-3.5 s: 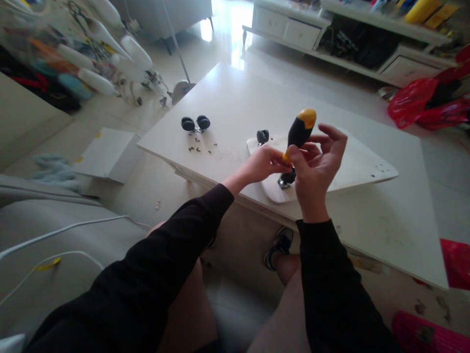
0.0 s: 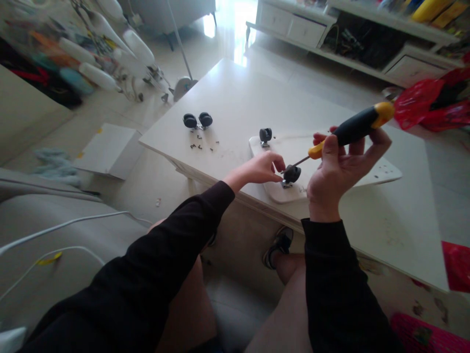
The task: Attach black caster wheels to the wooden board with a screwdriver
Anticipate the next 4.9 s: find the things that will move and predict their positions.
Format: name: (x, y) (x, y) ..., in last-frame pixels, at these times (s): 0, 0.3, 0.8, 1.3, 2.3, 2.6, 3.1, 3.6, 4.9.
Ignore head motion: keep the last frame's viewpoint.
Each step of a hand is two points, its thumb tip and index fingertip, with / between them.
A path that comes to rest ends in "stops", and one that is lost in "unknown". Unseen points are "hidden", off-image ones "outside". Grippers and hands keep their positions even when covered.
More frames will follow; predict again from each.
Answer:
black and yellow screwdriver: (339, 137) (349, 138) (347, 139) (373, 144) (396, 155) (399, 155) (372, 151) (345, 146) (336, 144)
left hand: (280, 179)/(283, 174) (279, 179)/(282, 179) (278, 175)/(281, 176) (214, 153)/(215, 152) (290, 179)/(285, 163) (280, 177)/(283, 162) (280, 175)/(284, 161) (272, 174)/(283, 158) (291, 160)/(298, 154)
right hand: (326, 137)/(362, 125) (340, 135)/(375, 128) (340, 136)/(376, 133) (371, 138)/(402, 142) (399, 145)/(421, 156) (401, 146)/(424, 156) (365, 144)/(394, 145) (335, 144)/(362, 140) (325, 146)/(354, 132)

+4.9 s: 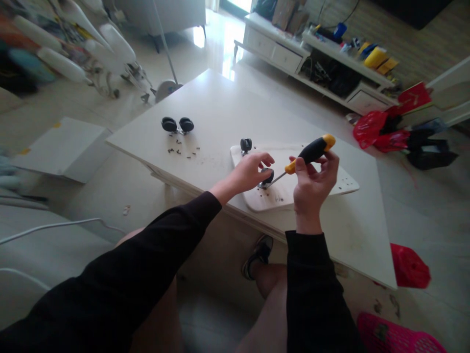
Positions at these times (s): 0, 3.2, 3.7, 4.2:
black and yellow screwdriver: (304, 159) (295, 164) stops
left hand: (267, 171)/(274, 166) (284, 181)/(286, 174) stops

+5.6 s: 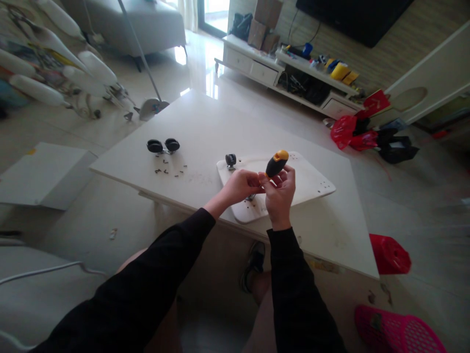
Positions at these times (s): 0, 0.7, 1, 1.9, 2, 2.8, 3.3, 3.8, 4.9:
black and yellow screwdriver: (271, 171) (272, 168) (272, 168) (265, 170) (267, 169) (270, 169) (272, 169) (281, 174) (306, 177)
left hand: (265, 190)/(263, 190) (263, 188)/(262, 188) (259, 188)/(259, 185) (251, 192)/(255, 182) (250, 192)/(256, 182) (251, 193)/(255, 183) (250, 193)/(255, 182) (250, 194)/(255, 181) (248, 200)/(248, 198)
right hand: (260, 173)/(275, 166) (263, 174)/(274, 166) (265, 174)/(276, 166) (256, 175)/(273, 165) (260, 174)/(274, 165) (263, 173)/(280, 165) (265, 172)/(284, 165) (267, 175)/(282, 169) (296, 170)/(311, 164)

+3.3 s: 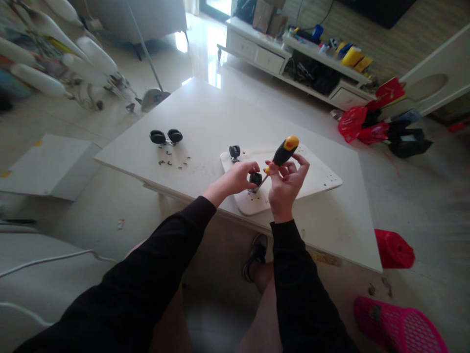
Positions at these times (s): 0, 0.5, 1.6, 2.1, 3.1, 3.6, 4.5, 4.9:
black and yellow screwdriver: (278, 160) (287, 166) (314, 169) (295, 169) (293, 170) stops
left hand: (255, 186)/(259, 174) (255, 186)/(260, 173) (252, 192)/(252, 190) stops
right hand: (271, 163)/(291, 156) (273, 167)/(289, 160) (304, 160)/(319, 155) (287, 162)/(298, 163) (283, 163)/(296, 162) (282, 164)/(296, 161) stops

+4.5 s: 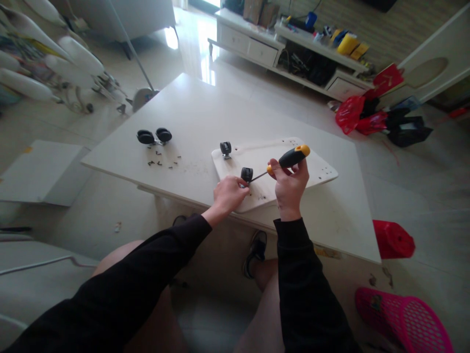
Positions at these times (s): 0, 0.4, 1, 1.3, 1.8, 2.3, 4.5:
black and yellow screwdriver: (282, 164) (282, 163) (278, 165) (271, 166) (271, 166) (270, 166) (290, 171)
left hand: (246, 189)/(247, 185) (246, 187)/(247, 185) (244, 185)/(245, 183) (243, 183)/(242, 182) (191, 155)/(191, 155) (180, 157)/(175, 151) (220, 158)/(216, 153)
right hand: (269, 158)/(284, 156) (269, 159)/(284, 155) (264, 162)/(278, 155) (257, 164)/(269, 159) (255, 165)/(268, 160) (255, 165)/(269, 159) (280, 166)/(288, 164)

